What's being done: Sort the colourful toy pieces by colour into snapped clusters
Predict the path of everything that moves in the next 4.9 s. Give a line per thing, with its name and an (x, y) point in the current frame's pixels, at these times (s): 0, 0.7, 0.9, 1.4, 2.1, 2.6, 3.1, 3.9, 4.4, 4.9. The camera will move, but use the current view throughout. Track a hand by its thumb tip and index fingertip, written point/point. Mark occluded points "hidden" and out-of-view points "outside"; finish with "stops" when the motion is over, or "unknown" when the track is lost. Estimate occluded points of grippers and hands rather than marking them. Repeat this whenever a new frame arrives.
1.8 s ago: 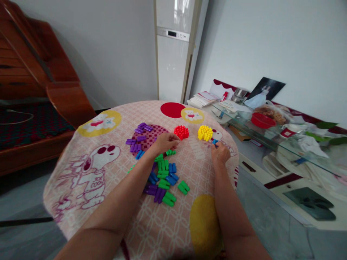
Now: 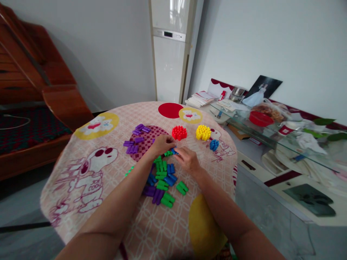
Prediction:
blue toy piece: (173, 151) (221, 147) (218, 148) hidden hidden hidden hidden hidden hidden hidden
blue toy piece: hidden hidden hidden (168, 144) (176, 143) (185, 144) (209, 143) hidden hidden hidden
blue toy piece: (171, 168) (171, 168) (171, 168) (171, 168) (171, 168) (171, 168) (171, 168) (171, 167) (197, 146) (209, 147)
left hand: (176, 145)/(174, 146) (177, 144)/(174, 145) (176, 145)/(174, 145) (165, 143)/(169, 142) (175, 143)/(176, 141) (183, 147)/(182, 144) (173, 141)/(174, 138) (154, 143)/(155, 143) (156, 145)/(155, 140) (152, 143)/(154, 138)
right hand: (175, 155)/(172, 151) (226, 144)/(225, 147) (221, 146)/(221, 149) (207, 143)/(206, 147) (187, 150)/(187, 151) (186, 147)/(186, 149) (211, 143)/(211, 144) (170, 172)/(169, 168) (198, 147)/(199, 147) (213, 148)/(212, 147)

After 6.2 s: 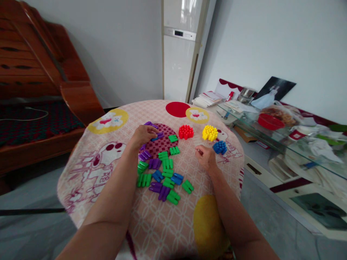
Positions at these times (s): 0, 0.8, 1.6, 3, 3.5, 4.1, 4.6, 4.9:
blue toy piece: (155, 139) (174, 141) (214, 144) hidden hidden hidden hidden hidden
blue toy piece: (177, 178) (177, 178) (177, 178) (212, 157) (215, 159) (221, 154) (221, 153) hidden
purple toy piece: (160, 135) (183, 150) (177, 162) stops
left hand: (158, 137)/(158, 134) (176, 142)/(179, 139) (184, 145)/(186, 141) (170, 135)/(170, 132) (171, 136)/(171, 132) (170, 136)/(170, 132) (169, 135)/(169, 131) (163, 132)/(164, 128)
right hand: (197, 151)/(194, 151) (188, 150)/(189, 156) (212, 145)/(212, 146) (213, 157)/(212, 155) (216, 159)/(216, 161) (225, 155)/(224, 154) (220, 156)/(223, 157) (216, 156)/(218, 158)

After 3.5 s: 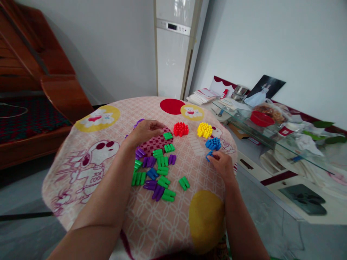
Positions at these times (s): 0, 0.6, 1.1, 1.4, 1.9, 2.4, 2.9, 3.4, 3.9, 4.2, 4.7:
blue toy piece: (209, 155) (216, 150) (215, 149) hidden hidden hidden hidden hidden hidden hidden hidden
blue toy piece: (152, 173) (152, 173) (152, 173) (152, 173) (151, 174) (174, 152) (213, 133) (208, 139) stops
left hand: (165, 133)/(165, 129) (164, 133)/(165, 129) (163, 132)/(163, 128) (157, 129)/(158, 126) (155, 129)/(155, 125) (157, 129)/(156, 125) (157, 129)/(157, 126) stops
right hand: (210, 156)/(211, 157) (220, 151)/(219, 151) (215, 152)/(218, 153) (211, 153)/(212, 155) (153, 177)/(159, 177) (176, 156)/(176, 157) (218, 135)/(215, 134) (211, 134)/(211, 136) (204, 136)/(201, 137) (209, 134)/(206, 136) (211, 135)/(208, 136)

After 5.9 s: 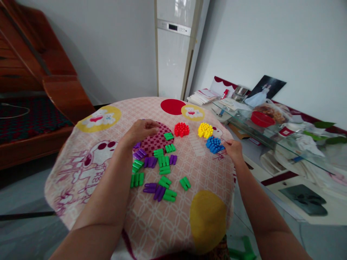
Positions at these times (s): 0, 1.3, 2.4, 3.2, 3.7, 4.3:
green toy piece: (185, 183) (168, 176) (173, 164) stops
green toy piece: (170, 195) (165, 179) hidden hidden hidden hidden
green toy piece: (165, 182) (162, 171) hidden hidden hidden hidden
green toy piece: (169, 136) (169, 136) (169, 136) (171, 137) (189, 145) (197, 142)
purple toy piece: (159, 193) (157, 188) (156, 184) stops
left hand: (160, 131)/(160, 128) (132, 128)/(129, 122) (149, 145)/(153, 141) (167, 139)/(168, 134) (189, 149)/(189, 145) (157, 134)/(156, 131)
right hand: (222, 143)/(221, 145) (162, 185)/(164, 159) (180, 154)/(176, 152) (181, 153)/(177, 153) (192, 145)/(189, 148) (198, 144)/(196, 145)

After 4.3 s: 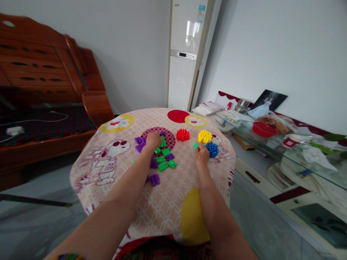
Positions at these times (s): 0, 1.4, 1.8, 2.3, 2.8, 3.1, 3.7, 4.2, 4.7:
green toy piece: (163, 142) (189, 146) (189, 147) (189, 147) (189, 147) (189, 147) hidden hidden hidden
green toy piece: hidden (163, 146) (163, 146) (167, 145) (184, 148) (183, 148) (186, 147) stops
left hand: (161, 137)/(161, 135) (184, 144)/(188, 144) (181, 142)/(183, 140) (166, 142)/(167, 141) (185, 141)/(183, 145) (181, 150)/(183, 142) (185, 142)/(184, 145) (181, 143)/(182, 142) (166, 154)/(168, 152)

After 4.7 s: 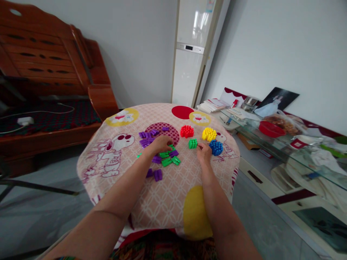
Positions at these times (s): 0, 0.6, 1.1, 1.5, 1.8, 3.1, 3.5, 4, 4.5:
green toy piece: (172, 147) (183, 143) (188, 144) stops
green toy piece: (143, 155) (143, 155) (143, 155) (143, 155) (143, 158) hidden (194, 147) stops
green toy piece: (141, 165) (141, 165) (141, 165) (141, 165) (141, 165) (141, 165) (141, 167) (141, 169) (167, 147)
left hand: (170, 149)/(171, 148) (179, 140)/(182, 140) (183, 140)/(188, 138) (154, 139)/(156, 140) (147, 155)/(142, 154) (195, 145)/(196, 145) (180, 141)/(183, 140) (141, 168)/(141, 165) (168, 142)/(168, 143)

